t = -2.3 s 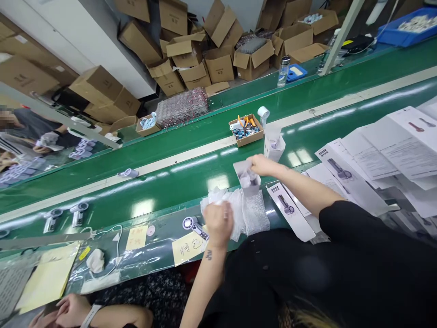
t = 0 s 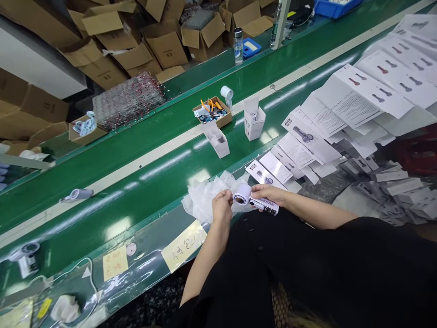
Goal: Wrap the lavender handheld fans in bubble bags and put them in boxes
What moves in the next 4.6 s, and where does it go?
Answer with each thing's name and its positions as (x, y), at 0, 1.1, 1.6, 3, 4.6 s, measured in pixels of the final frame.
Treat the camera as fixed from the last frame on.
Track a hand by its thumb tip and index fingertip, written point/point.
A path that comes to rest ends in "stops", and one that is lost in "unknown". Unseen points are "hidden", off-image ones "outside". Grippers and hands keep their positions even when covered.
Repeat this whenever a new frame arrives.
white product box: (264, 176) (264, 176) (264, 176) (247, 166) (192, 146)
lavender handheld fan: (254, 198) (264, 207) (250, 199) hidden hidden
clear bubble bag: (234, 199) (251, 200) (248, 198) hidden hidden
small pile of bubble bags: (203, 196) (203, 196) (203, 196) (203, 196) (216, 197)
left hand: (232, 191)/(234, 193) (251, 203)/(255, 205) (253, 214)/(239, 175) (239, 183)/(243, 179) (243, 210)/(245, 208)
right hand: (251, 196)/(248, 193) (255, 198)/(259, 195) (256, 187)/(259, 189) (254, 164)/(251, 162) (197, 142)/(196, 138)

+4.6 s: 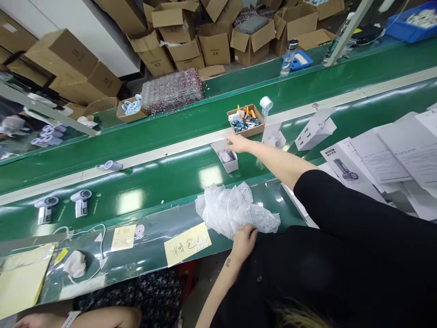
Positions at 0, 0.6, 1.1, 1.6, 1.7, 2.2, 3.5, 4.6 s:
white product box: (227, 157) (226, 169) stops
small pile of bubble bags: (232, 210) (232, 215) (221, 218) (220, 212) (219, 212) (217, 211) (223, 218) (224, 225)
left hand: (255, 230)/(258, 229) (231, 227)/(222, 207) (233, 226)/(228, 218) (221, 224)/(220, 223) (217, 223)/(216, 223) (238, 219)/(221, 207) (234, 220)/(235, 219) (248, 226)/(243, 209)
right hand: (227, 148)/(226, 143) (264, 219)/(261, 214) (237, 215)/(237, 208) (244, 177)/(245, 181) (240, 186)/(245, 183) (231, 198)/(231, 195) (246, 198)/(250, 187) (239, 209)/(243, 208)

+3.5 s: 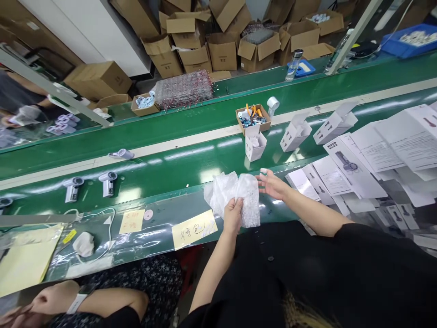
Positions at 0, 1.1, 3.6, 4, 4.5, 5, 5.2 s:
small pile of bubble bags: (234, 198) (235, 202) outside hidden hidden hidden hidden
left hand: (244, 199)/(244, 201) (258, 202)/(252, 189) outside unknown
right hand: (255, 180)/(258, 173) (250, 187)/(253, 188) outside unknown

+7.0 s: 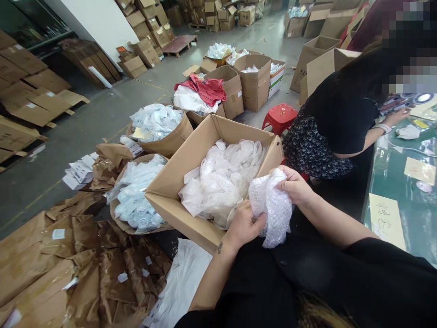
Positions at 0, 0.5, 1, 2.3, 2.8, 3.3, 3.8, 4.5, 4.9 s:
bunch of bubble bags: (271, 206) (278, 209) (275, 206) (318, 223) (282, 193) (269, 198) (270, 195) (279, 207) (295, 208)
left hand: (266, 216)/(267, 217) (250, 230)/(256, 223) unknown
right hand: (276, 185)/(276, 177) (275, 173)/(272, 169) (271, 190)/(268, 191) (307, 181)/(309, 180) (293, 170)/(295, 167) (275, 192)/(266, 194) (278, 185)/(273, 183) unknown

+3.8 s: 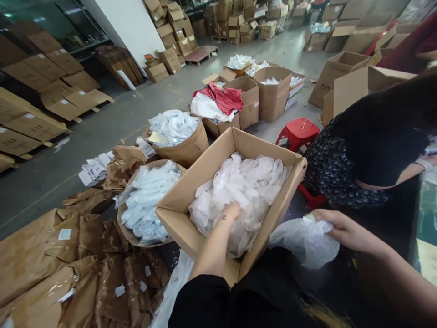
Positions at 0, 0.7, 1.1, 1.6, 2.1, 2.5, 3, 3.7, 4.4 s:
bunch of bubble bags: (306, 241) (325, 266) (347, 272) (328, 269) (319, 260) (315, 272) (334, 284) (340, 291) (350, 289)
left hand: (249, 208)/(242, 207) (299, 270)/(291, 260) (268, 223)/(266, 224) (304, 253)/(298, 231) (242, 196)/(235, 198) (282, 228)/(280, 217) (246, 240)/(250, 235) (247, 205)/(244, 196) (272, 220)/(263, 213)

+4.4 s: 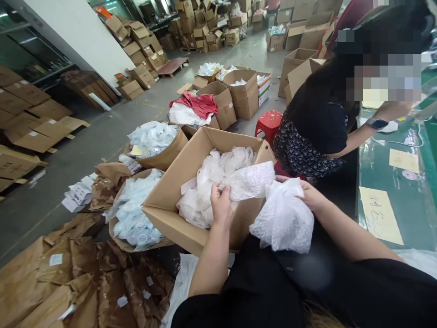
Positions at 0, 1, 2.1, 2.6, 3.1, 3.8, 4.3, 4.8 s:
bunch of bubble bags: (283, 217) (268, 211) (313, 209) (311, 215) (287, 200) (285, 191) (350, 255) outside
left hand: (228, 185)/(224, 183) (229, 180)/(229, 181) (272, 184)/(267, 182) (310, 186)/(304, 185) (244, 184)/(242, 184) (268, 158)/(268, 165) (331, 218)/(322, 216) outside
right hand: (293, 196)/(283, 186) (269, 200)/(268, 201) unknown

